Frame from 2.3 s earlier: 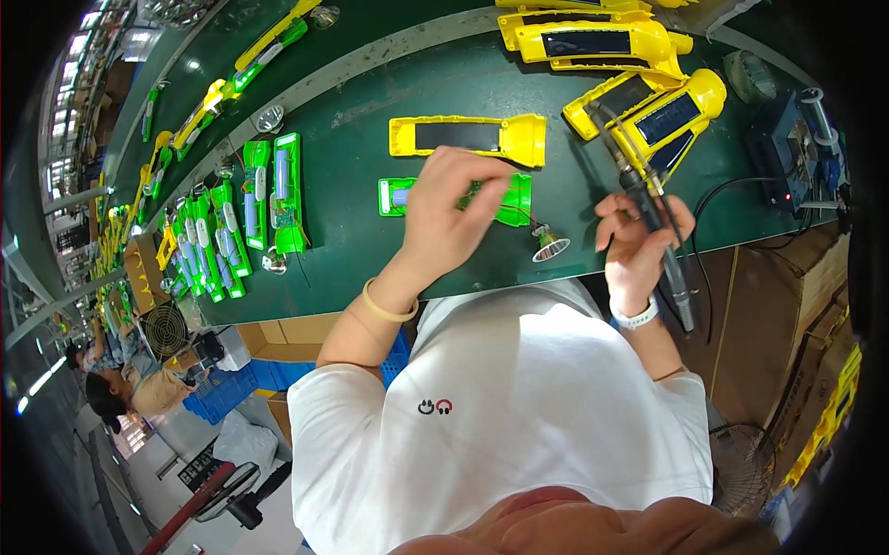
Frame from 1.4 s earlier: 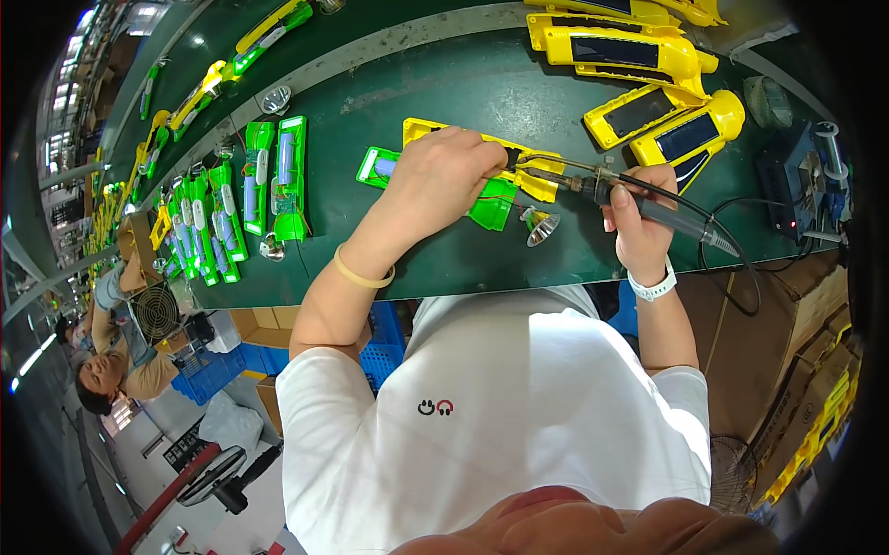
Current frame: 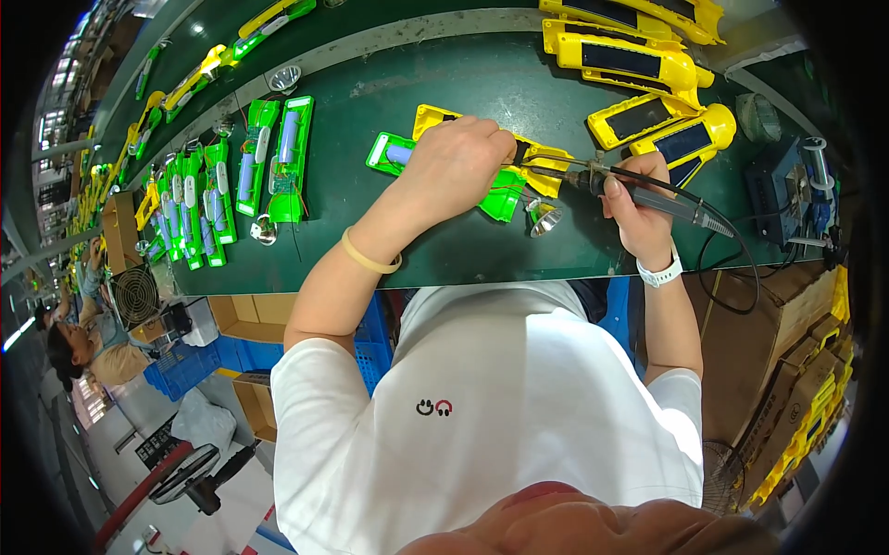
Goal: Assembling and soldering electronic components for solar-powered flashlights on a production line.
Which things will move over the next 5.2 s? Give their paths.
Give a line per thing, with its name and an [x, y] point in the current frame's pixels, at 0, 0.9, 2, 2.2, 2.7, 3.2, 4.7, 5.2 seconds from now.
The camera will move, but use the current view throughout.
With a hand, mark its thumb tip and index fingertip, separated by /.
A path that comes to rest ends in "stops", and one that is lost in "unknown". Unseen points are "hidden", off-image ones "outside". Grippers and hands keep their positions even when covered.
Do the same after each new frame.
soldering iron: [632, 194] [622, 165] [577, 174] [562, 171] [549, 167] [548, 168] [733, 187] [663, 215]
yellow flashlight shell with solar panel: [507, 148] [511, 149] [480, 138] [473, 138] [465, 134] [468, 136] [490, 160] [483, 200]
green flashlight shell with battery and reflector: [447, 175] [447, 174] [449, 185] [449, 185] [449, 185] [449, 185] [449, 185] [446, 217]
yellow flashlight shell with solar panel: [683, 140] [683, 140] [683, 140] [683, 140] [683, 140] [683, 140] [627, 166] [571, 160]
left hand: [498, 161]/[496, 158] [495, 162]/[497, 157] [429, 140]/[431, 133] [424, 145]/[432, 136] [426, 142]/[433, 138] [426, 143]/[431, 137] [421, 136]/[428, 125] [411, 214]/[424, 185]
right hand: [604, 183]/[620, 180] [608, 154]/[617, 144] [542, 166]/[564, 157] [528, 163]/[550, 157] [518, 164]/[540, 158] [511, 162]/[533, 158] [740, 194]/[735, 175] [666, 225]/[671, 193]

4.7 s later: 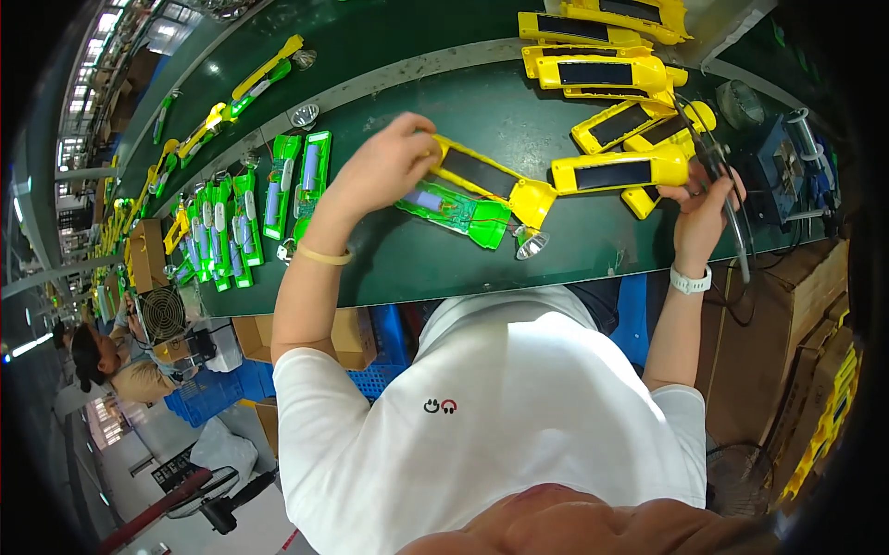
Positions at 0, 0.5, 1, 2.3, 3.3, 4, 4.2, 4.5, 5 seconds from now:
soldering iron: [720, 173] [652, 210] [598, 185] [609, 186] [658, 197] [526, 162] [506, 217] [550, 186] [595, 145]
yellow flashlight shell with solar panel: [486, 178] [478, 208] [354, 21] [327, 20] [327, 20] [450, 47] [476, 87] [448, 73] [440, 67]
green flashlight shell with battery and reflector: [447, 210] [452, 231] [356, 29] [323, 44] [323, 44] [448, 75] [466, 121] [445, 119] [441, 112]
yellow flashlight shell with solar panel: [617, 172] [561, 171] [534, 130] [534, 129] [493, 153] [466, 153] [445, 205] stops
green flashlight shell with battery and reflector: hidden hidden outside [420, 202] [464, 244] stops
left hand: [427, 162]/[432, 152] [421, 232]/[430, 204] [342, 56]/[327, 30] [423, 209]/[433, 168] [350, 115]/[330, 78] [417, 89]/[422, 49] [441, 127]/[452, 83] [415, 64]/[420, 72] [418, 120]/[426, 97]
right hand: [726, 178]/[721, 163] [655, 218]/[658, 189] [591, 200]/[601, 181] [602, 190]/[609, 173] [672, 203]/[661, 184] [505, 182]/[510, 145] [496, 235]/[492, 204] [548, 212]/[543, 184] [607, 165]/[601, 144]

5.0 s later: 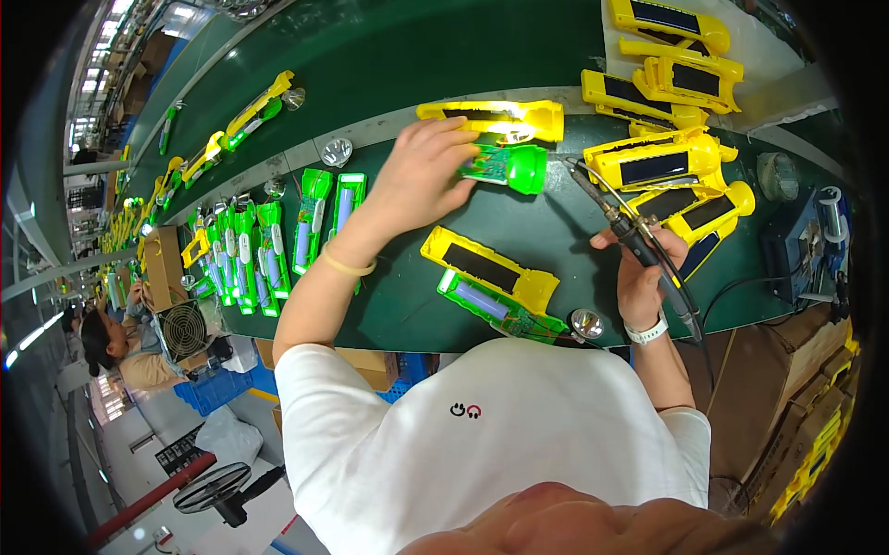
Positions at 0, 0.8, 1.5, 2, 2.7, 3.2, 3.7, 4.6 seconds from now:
soldering iron: [642, 243] [656, 247] [594, 173] [577, 165] [578, 168] [578, 161] [576, 166] [627, 240]
yellow flashlight shell with solar panel: [492, 119] [482, 131] [495, 176] [492, 182] [485, 172] stops
green flashlight shell with battery and reflector: [486, 165] [477, 191] [490, 228] [487, 226] [477, 222] stops
left hand: [463, 176]/[474, 155] [451, 209]/[467, 167] [502, 203]/[484, 199] [481, 191]/[475, 186] [431, 182]/[424, 182] [431, 180]/[426, 178] [434, 187]/[427, 177] [452, 235]/[452, 223]
right hand: [649, 270]/[646, 237] [664, 265]/[659, 227] [573, 166]/[578, 148] [565, 173]/[570, 149] [569, 176]/[573, 155] [568, 168]/[577, 149] [570, 172]/[577, 151] [605, 234]/[623, 218]

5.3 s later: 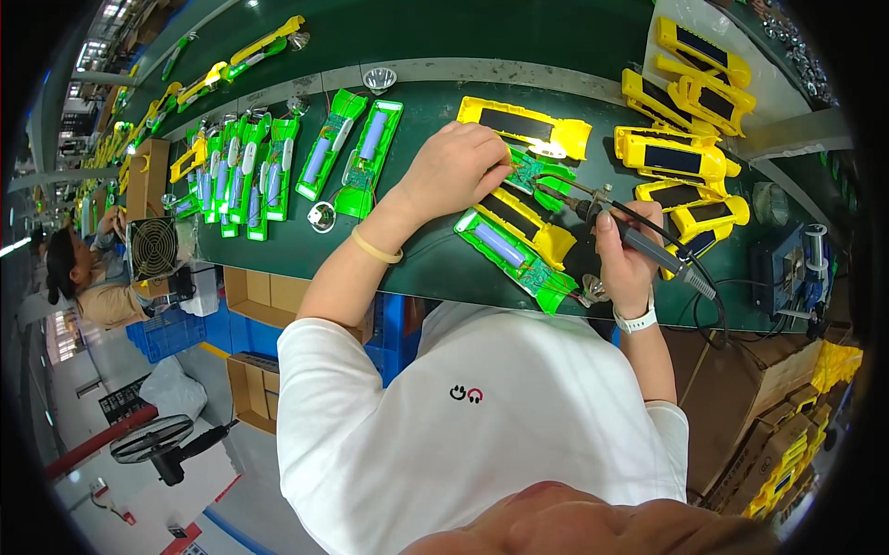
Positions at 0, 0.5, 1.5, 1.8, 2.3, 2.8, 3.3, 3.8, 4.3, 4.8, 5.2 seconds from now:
soldering iron: [628, 234] [650, 233] [666, 245] [673, 249] [672, 246] [672, 248] [676, 244] [691, 170] [759, 193] [805, 207] [805, 190]
yellow flashlight shell with solar panel: [522, 128] [522, 128] [533, 134] [526, 133] [534, 147] [522, 151] [523, 140] [573, 36] [697, 52] [781, 61] hidden
green flashlight shell with battery and reflector: [521, 172] [520, 170] [503, 175] [503, 175] [511, 185] [507, 185] [516, 165] [598, 41] [694, 85] [741, 81] [731, 30]
left hand: [505, 170]/[499, 163] [506, 166]/[499, 152] [489, 121]/[509, 106] [489, 116]/[503, 106] [475, 183]/[509, 169] [446, 180]/[496, 176] [459, 171]/[501, 142] [558, 87]/[558, 28] [614, 136]/[643, 45] [691, 91]/outside [689, 8]/outside
right hand: [595, 219]/[614, 218] [638, 220]/[655, 220] [660, 232]/[668, 229] [670, 239]/[677, 234] [669, 237]/[676, 230] [670, 236]/[675, 229] [676, 232]/[679, 227] [669, 156]/[687, 130] [741, 156]/[744, 90] [807, 142]/[798, 104] unknown

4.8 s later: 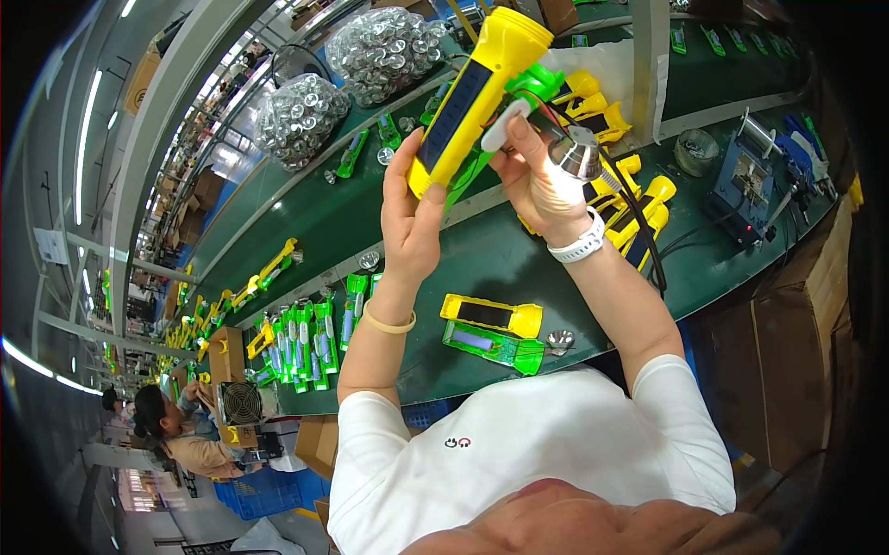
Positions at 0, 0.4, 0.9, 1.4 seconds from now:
soldering iron: [583, 150] [572, 140] [543, 110] [554, 105]
yellow flashlight shell with solar panel: [469, 104] [436, 79] [421, 54] [445, 67]
green flashlight shell with battery and reflector: [503, 128] [468, 109] [443, 99] [463, 107]
left hand: [442, 189]/[412, 136] [395, 162]/[423, 124] [386, 149]/[433, 129] [406, 159]/[439, 135]
right hand: [521, 123]/[512, 103] [508, 126]/[500, 79] [460, 108]/[486, 62] [484, 95]/[493, 65]

